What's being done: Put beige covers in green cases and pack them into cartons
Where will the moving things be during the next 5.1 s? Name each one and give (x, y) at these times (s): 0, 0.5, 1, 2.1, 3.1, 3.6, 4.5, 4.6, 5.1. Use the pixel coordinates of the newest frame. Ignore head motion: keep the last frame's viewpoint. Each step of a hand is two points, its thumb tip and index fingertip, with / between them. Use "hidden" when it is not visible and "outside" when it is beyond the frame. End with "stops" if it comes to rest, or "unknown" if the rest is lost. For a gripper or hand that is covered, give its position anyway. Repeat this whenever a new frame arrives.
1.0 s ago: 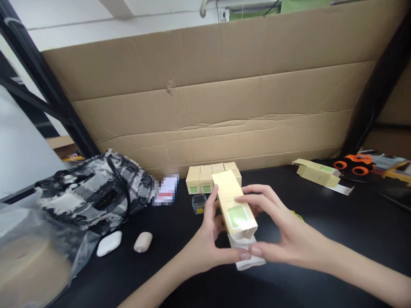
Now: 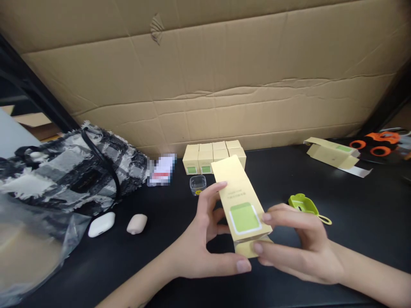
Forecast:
pale yellow carton with green label: (240, 204) (241, 203) (241, 206) (250, 226) (253, 227) (251, 224) (263, 184) (265, 143) (246, 148)
left hand: (249, 273)/(228, 186) (249, 259)/(228, 192) (251, 272)/(227, 190) (251, 248)/(230, 227) (250, 254)/(240, 210) (245, 247)/(230, 202) (235, 228)/(223, 195) (234, 227)/(226, 200) (236, 232)/(231, 205)
right hand: (261, 239)/(253, 243) (269, 241)/(257, 246) (268, 242)/(254, 246) (250, 224)/(250, 182) (288, 230)/(253, 200) (248, 206)/(244, 209) (261, 184)/(258, 170) (259, 149)/(259, 139) (246, 146)/(245, 140)

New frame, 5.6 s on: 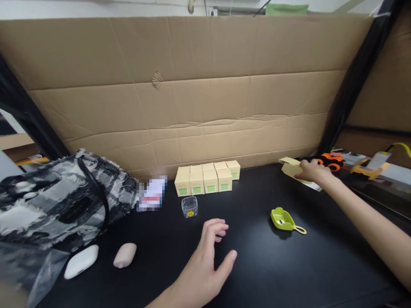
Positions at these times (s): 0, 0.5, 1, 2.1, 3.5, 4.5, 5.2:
open pale yellow carton: (281, 178) (262, 184) stops
green case with loop strap: (283, 220) (283, 220) (265, 224) (240, 223) (243, 234) (250, 246) (245, 263)
clear plastic cover with yellow sticker: (189, 206) (191, 208) (205, 212) (205, 211) (205, 211) (205, 211) hidden
left hand: (229, 251)/(229, 230) (195, 212)/(195, 200) (206, 220)/(206, 204) (240, 236)/(230, 216) (246, 247)/(241, 234) (245, 248)/(235, 246) (253, 255)/(249, 260)

